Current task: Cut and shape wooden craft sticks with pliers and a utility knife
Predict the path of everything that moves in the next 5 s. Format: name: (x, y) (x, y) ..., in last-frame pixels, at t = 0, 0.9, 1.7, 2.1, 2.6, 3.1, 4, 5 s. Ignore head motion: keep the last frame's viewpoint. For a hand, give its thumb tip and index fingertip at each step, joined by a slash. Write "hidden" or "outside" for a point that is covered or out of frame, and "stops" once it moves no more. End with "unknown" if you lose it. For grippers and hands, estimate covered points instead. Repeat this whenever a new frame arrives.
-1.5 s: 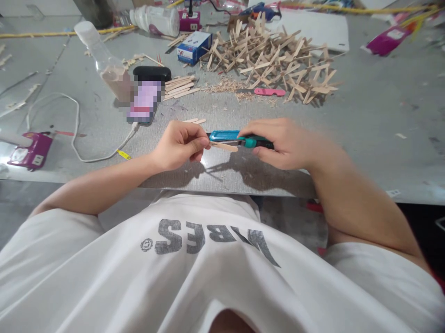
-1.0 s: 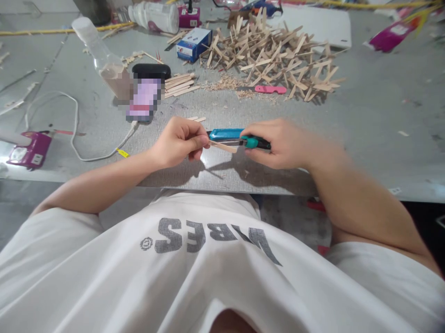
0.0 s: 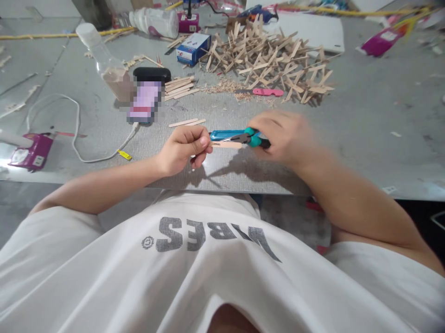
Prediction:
teal-handled needle-nose pliers: (250, 139) (239, 127) (237, 129) (246, 122) (249, 121) (249, 120) (251, 119) (262, 115)
slotted wooden craft stick: (224, 144) (212, 120) (160, 80) (147, 68) (142, 74) (143, 73) (142, 91) (208, 112)
left hand: (223, 141)/(203, 153) (209, 114)/(197, 131) (157, 85)/(154, 85) (137, 75)/(143, 84) (132, 81)/(136, 88) (130, 79)/(139, 87) (126, 89)/(132, 102) (204, 122)/(196, 127)
right hand: (246, 144)/(242, 135) (236, 133)/(235, 124) (237, 135)/(233, 125) (242, 128)/(240, 118) (243, 127)/(241, 118) (243, 127)/(241, 117) (246, 125)/(244, 115) (252, 123)/(257, 112)

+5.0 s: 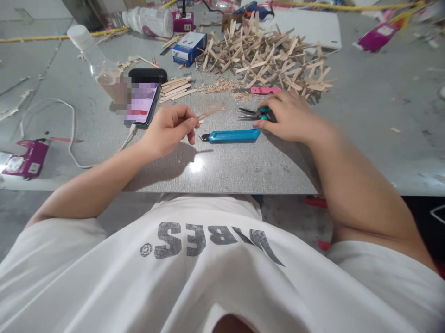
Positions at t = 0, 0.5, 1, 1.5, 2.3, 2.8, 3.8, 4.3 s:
teal-handled needle-nose pliers: (261, 115) (266, 116) (266, 116) (261, 116) (245, 142) (244, 148) (247, 153) (259, 132)
blue utility knife: (232, 136) (221, 143) (226, 141) stops
slotted wooden craft stick: (207, 114) (216, 129) (216, 132) (218, 130) (223, 141) (223, 149) (227, 157) (227, 139)
left hand: (202, 124)/(194, 129) (211, 137)/(203, 142) (211, 139)/(205, 145) (209, 139)/(205, 144) (217, 147)/(208, 150) (218, 150)/(207, 154) (230, 154)/(209, 160) (229, 148)/(207, 160)
right hand: (251, 122)/(255, 111) (219, 148)/(211, 143) (222, 144)/(218, 135) (253, 128)/(256, 114) (235, 150)/(230, 142) (236, 155)/(223, 148) (237, 158)/(223, 153) (244, 140)/(236, 130)

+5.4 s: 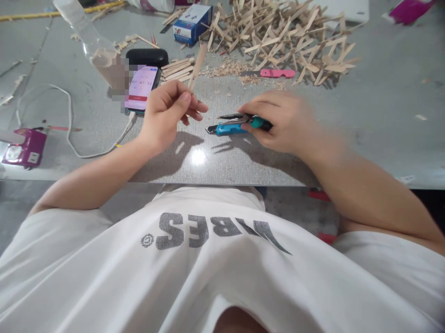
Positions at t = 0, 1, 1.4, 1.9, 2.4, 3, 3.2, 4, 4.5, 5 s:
teal-handled needle-nose pliers: (251, 120) (249, 111) (261, 100) (277, 96) stops
slotted wooden craft stick: (196, 70) (212, 99) (195, 103) (190, 102) (188, 96) (198, 89) (201, 90) (205, 94) (204, 93) (197, 90)
plain wooden craft stick: (195, 113) (195, 113) (195, 113) (195, 113) (206, 111) (205, 104) (209, 103) (208, 100) (209, 101) (225, 79)
left hand: (194, 90)/(190, 106) (211, 117)/(205, 124) (183, 112)/(184, 116) (177, 110)/(179, 112) (181, 106)/(179, 110) (199, 98)/(188, 105) (197, 101)/(189, 107) (201, 109)/(192, 110) (197, 107)/(191, 108) (196, 100)/(186, 104)
right hand: (244, 123)/(231, 116) (243, 115)/(236, 106) (250, 109)/(249, 100) (217, 108)/(219, 107) (219, 119)/(227, 117) (203, 117)/(224, 117) (204, 113)/(223, 114) (204, 106)/(221, 113) (208, 103)/(224, 106) (228, 88)/(242, 91)

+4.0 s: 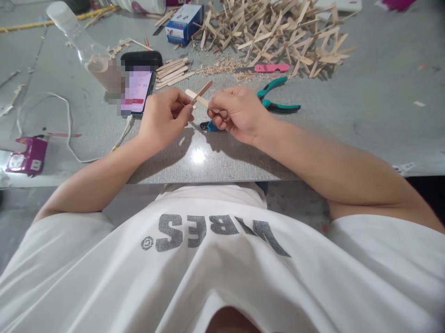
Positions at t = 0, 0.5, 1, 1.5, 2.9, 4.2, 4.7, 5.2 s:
blue utility knife: (215, 126) (215, 126) (215, 126) (215, 126) (215, 126) (215, 126) (224, 102) (223, 108)
slotted wooden craft stick: (200, 93) (199, 93) (192, 90) (192, 89) (194, 86) (194, 83) (188, 78) (194, 86)
plain wooden craft stick: (202, 100) (203, 101) (217, 78) (208, 93) (210, 113) stops
left hand: (197, 109)/(188, 111) (193, 107)/(187, 108) (191, 101)/(182, 104) (186, 102)/(183, 104) (192, 101)/(183, 104) (197, 102)/(185, 105) (200, 99)/(184, 104) (209, 97)/(189, 111)
right hand: (199, 106)/(216, 111) (203, 102)/(219, 105) (222, 86)/(236, 89) (205, 88)/(227, 99) (238, 99)/(238, 96) (260, 109)/(257, 94) (224, 112)/(228, 113) (216, 119)/(213, 109)

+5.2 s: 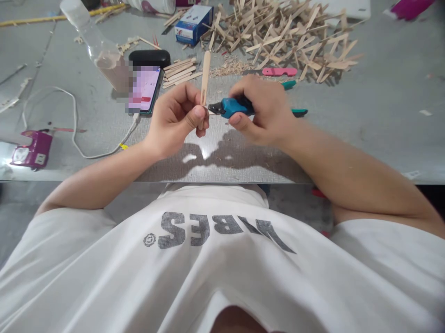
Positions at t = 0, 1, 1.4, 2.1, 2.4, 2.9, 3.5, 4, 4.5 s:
blue utility knife: (235, 108) (234, 123) (231, 127) (234, 124) (233, 126) (231, 127) (243, 103) (234, 124) (270, 111)
slotted wooden craft stick: (205, 85) (210, 117) (210, 119) (209, 118) (208, 121) (207, 122) (206, 102) (217, 110) (222, 142)
left hand: (220, 96)/(197, 110) (231, 135)/(203, 135) (224, 137)/(201, 133) (236, 129)/(201, 133) (234, 138)/(202, 139) (223, 137)/(200, 138) (229, 114)/(199, 123) (234, 114)/(210, 128) (239, 143)/(225, 153)
right hand: (226, 119)/(220, 109) (215, 136)/(239, 124) (210, 139)/(238, 127) (221, 129)/(246, 123) (213, 133)/(242, 129) (214, 131)/(244, 130) (242, 92)/(261, 117) (234, 121)/(235, 135) (220, 121)/(236, 125)

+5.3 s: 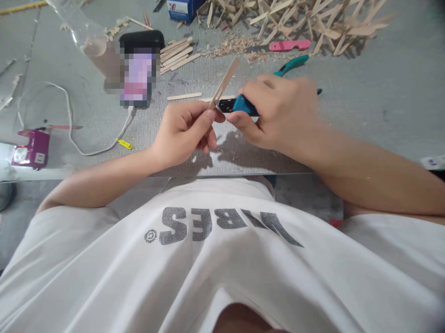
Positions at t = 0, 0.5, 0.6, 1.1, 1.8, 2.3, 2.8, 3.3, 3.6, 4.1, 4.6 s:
blue utility knife: (243, 105) (251, 91) (249, 95) (242, 104) (241, 108) (244, 104) (254, 93) (247, 100) (248, 97) (260, 85) (262, 96)
slotted wooden craft stick: (221, 88) (220, 89) (219, 89) (220, 91) (224, 93) (222, 92) (222, 90) (222, 90) (220, 89) (227, 95) (232, 102)
left hand: (228, 107)/(219, 126) (219, 110)/(218, 124) (219, 108)/(218, 123) (212, 110)/(217, 124) (214, 111)/(215, 130) (211, 111)/(216, 127) (216, 110)/(213, 128) (220, 109)/(215, 127) (212, 107)/(211, 125) (215, 115)/(207, 130) (233, 116)/(214, 132)
right hand: (221, 115)/(239, 109) (229, 102)/(249, 98) (227, 106)/(248, 100) (220, 111)/(239, 106) (219, 118)/(238, 107) (223, 114)/(241, 104) (228, 104)/(251, 98) (222, 109)/(246, 102) (226, 106)/(251, 101) (227, 98)/(250, 88) (227, 107)/(231, 98)

